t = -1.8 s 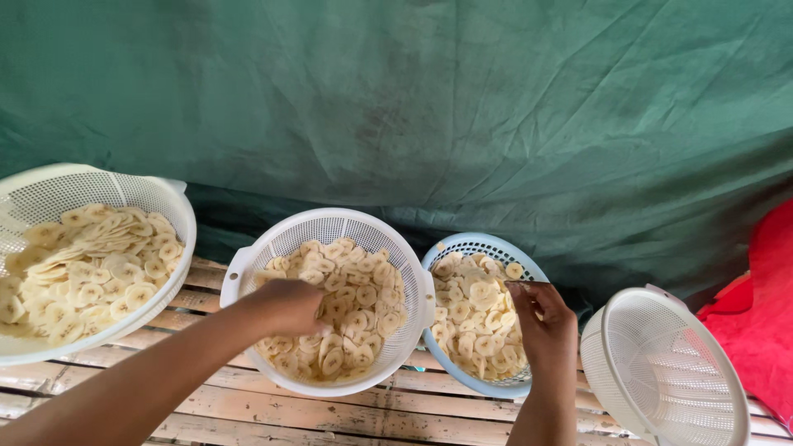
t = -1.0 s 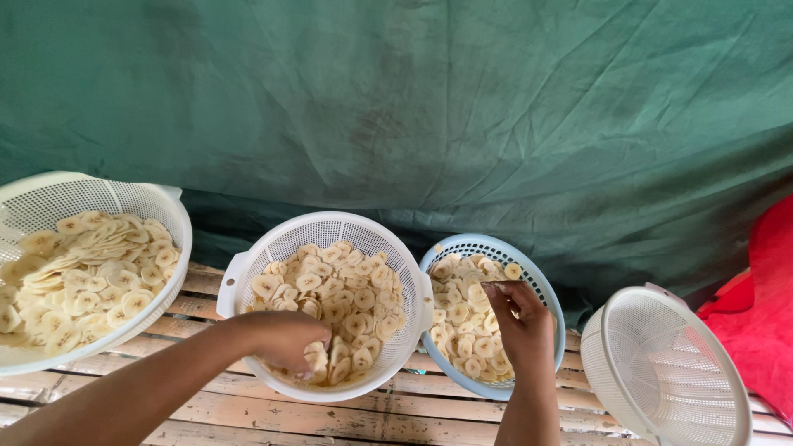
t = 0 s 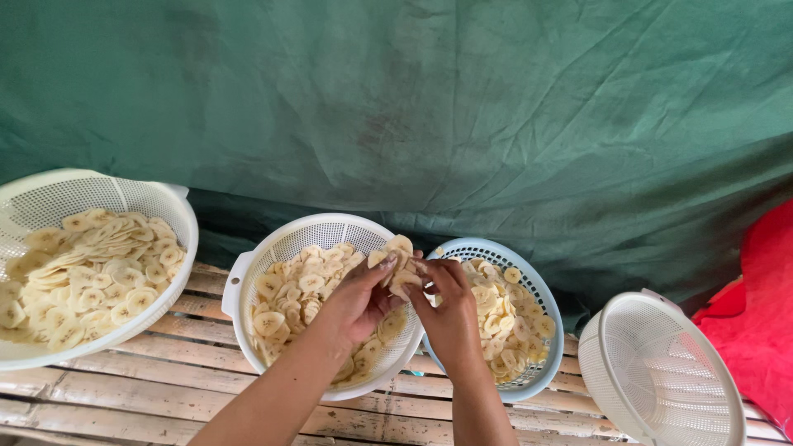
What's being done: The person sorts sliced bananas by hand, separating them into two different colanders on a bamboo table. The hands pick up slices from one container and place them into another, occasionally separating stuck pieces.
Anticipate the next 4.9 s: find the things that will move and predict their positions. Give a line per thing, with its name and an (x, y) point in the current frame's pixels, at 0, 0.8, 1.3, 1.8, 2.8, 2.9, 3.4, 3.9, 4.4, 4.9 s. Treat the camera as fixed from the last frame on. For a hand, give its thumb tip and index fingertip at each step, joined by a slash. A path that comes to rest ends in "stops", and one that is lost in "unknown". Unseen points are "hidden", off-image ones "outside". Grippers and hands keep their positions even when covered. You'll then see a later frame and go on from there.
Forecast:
bunch of banana slices: (398, 264) (403, 277) (403, 280) (408, 292) (413, 292) (412, 292) (406, 286) (406, 291) stops
left hand: (390, 258)/(406, 251) (403, 273)/(410, 262) (402, 268)/(412, 263) (421, 303)/(421, 278) (408, 289)/(413, 270) (406, 290)/(407, 271) (403, 286)/(407, 268) (404, 288)/(408, 269) (404, 285)/(411, 268) (410, 292)/(413, 274)
right hand: (409, 288)/(416, 267) (421, 276)/(423, 262) (480, 273)/(482, 272) (410, 289)/(415, 268) (438, 282)/(438, 272) (439, 280)/(439, 272) (453, 287)/(452, 272) (426, 293)/(439, 292) (502, 278)/(510, 276) (436, 287)/(434, 283)

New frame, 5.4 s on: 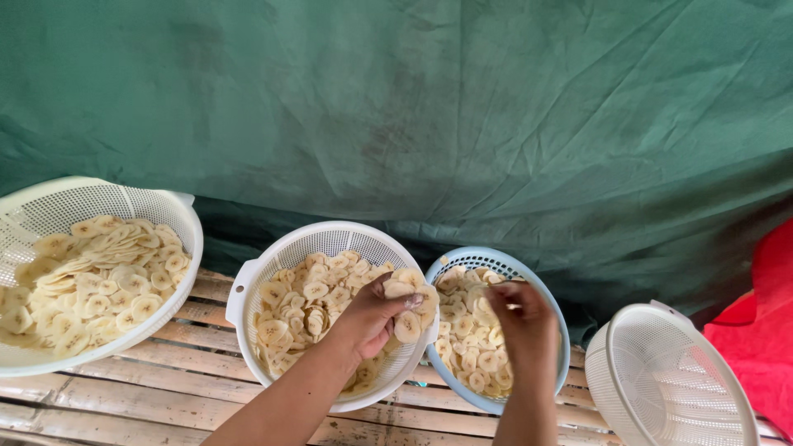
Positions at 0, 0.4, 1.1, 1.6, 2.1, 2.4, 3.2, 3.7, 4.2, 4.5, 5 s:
bunch of banana slices: (411, 300) (408, 295) (412, 288) (415, 299) (413, 294) (417, 294) (409, 288) (405, 286) (413, 292) (410, 283) (411, 281)
left hand: (417, 298)/(417, 281) (398, 282)/(408, 276) (392, 277)/(406, 280) (396, 286)/(419, 268) (408, 321)/(418, 266) (413, 325)/(418, 265) (411, 300)/(411, 259) (395, 301)/(405, 263) (398, 320)/(409, 259) (403, 313)/(405, 255) (412, 315)/(408, 254)
right hand: (488, 292)/(493, 291) (486, 288)/(488, 282) (414, 309)/(415, 286) (476, 285)/(475, 271) (431, 313)/(432, 293) (429, 314)/(434, 294) (461, 301)/(465, 288) (416, 328)/(416, 309) (468, 302)/(466, 286) (428, 326)/(429, 306) (436, 315)/(433, 296)

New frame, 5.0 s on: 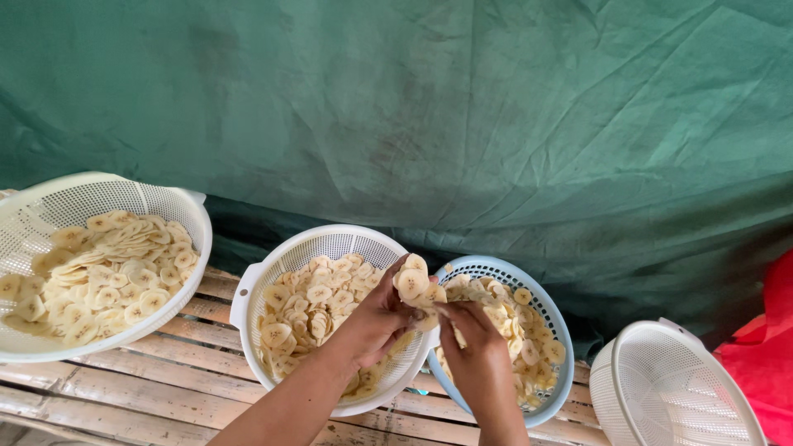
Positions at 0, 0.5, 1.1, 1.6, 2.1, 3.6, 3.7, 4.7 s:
bunch of banana slices: (419, 287) (419, 283) (422, 291) (414, 278) (401, 276) (406, 285) (408, 285) (413, 290)
left hand: (419, 322)/(417, 260) (421, 318)/(413, 256) (419, 322)/(417, 260) (415, 310)/(412, 254) (407, 295)/(404, 257) (415, 297)/(414, 272) (415, 297)/(414, 273) (428, 309)/(425, 281)
right hand: (443, 322)/(440, 303) (446, 321)/(449, 299) (470, 304)/(464, 287) (426, 318)/(438, 297) (451, 323)/(453, 318) (450, 310)/(452, 292) (463, 307)/(465, 291) (450, 314)/(452, 302)

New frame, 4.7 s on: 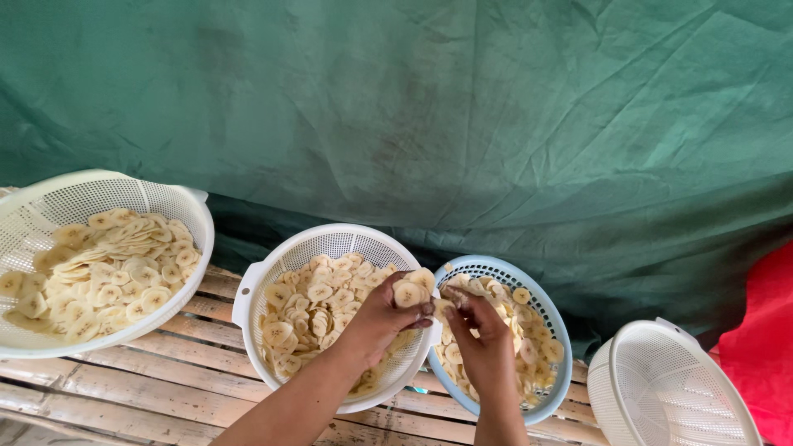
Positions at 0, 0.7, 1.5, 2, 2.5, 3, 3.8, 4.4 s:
bunch of banana slices: (414, 289) (430, 284) (421, 284) (412, 280) (413, 282) (416, 277) (436, 308) (435, 307)
left hand: (428, 308)/(425, 281) (423, 309)/(435, 275) (419, 301)/(424, 271) (415, 295)/(422, 274) (414, 293)/(410, 272) (412, 284)/(424, 272) (431, 315)/(441, 301) (425, 304)/(444, 298)
right hand: (450, 313)/(453, 301) (432, 295)/(445, 287) (445, 312)/(454, 302) (430, 311)/(440, 300) (501, 306)/(505, 296) (508, 311)/(510, 304) (473, 312)/(474, 298) (453, 322)/(450, 304)

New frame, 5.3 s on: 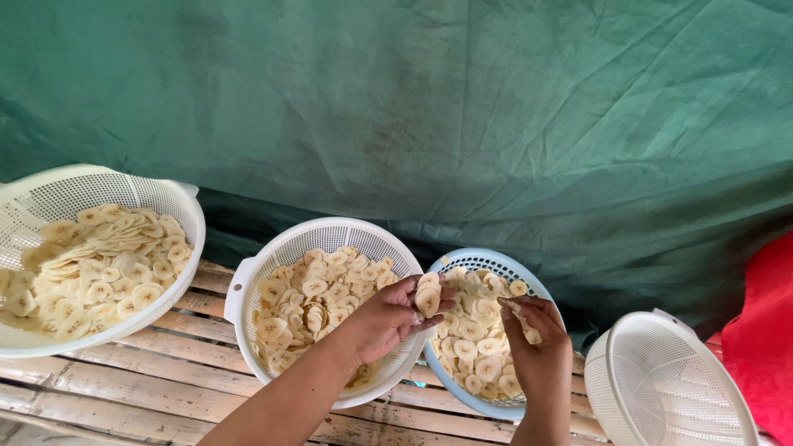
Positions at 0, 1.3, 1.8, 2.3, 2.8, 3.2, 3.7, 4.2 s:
bunch of banana slices: (429, 295) (434, 298) (430, 299) (428, 294) (450, 311) hidden hidden hidden
left hand: (418, 322)/(442, 283) (425, 305)/(436, 303) (427, 308)/(431, 294) (422, 296)/(432, 295) (443, 319)/(446, 320) (312, 287)/(300, 279) (293, 320)/(294, 295) (293, 316)/(305, 298)
right hand: (500, 312)/(502, 297) (456, 302)/(459, 296) (478, 314)/(478, 299) (485, 318)/(485, 304) (460, 320)/(462, 307) (516, 306)/(515, 298) stops

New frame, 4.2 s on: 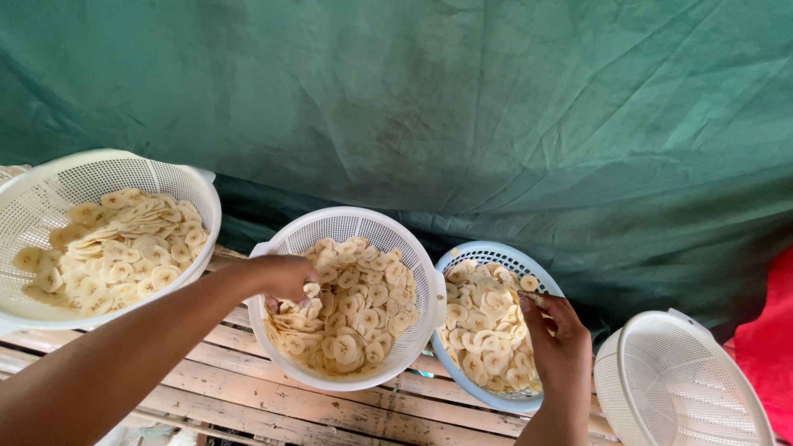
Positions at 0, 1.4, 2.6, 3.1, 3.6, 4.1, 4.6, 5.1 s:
bunch of banana slices: (301, 304) (438, 276) (419, 254) (424, 252) (420, 247) (419, 247) (416, 252) (424, 254)
left hand: (305, 308)/(317, 291) (419, 278)/(436, 256) (404, 272)/(414, 241) (413, 279)/(422, 241) (402, 278)/(412, 235) (402, 275)/(414, 236) (405, 280)/(409, 239) (419, 285)/(420, 244)
right hand: (525, 303)/(527, 297) (496, 293)/(497, 285) (524, 317)/(519, 293) (424, 290)/(436, 277) (413, 292)/(433, 271) (418, 289)/(435, 266) (484, 289)/(482, 276) (424, 298)/(438, 269)

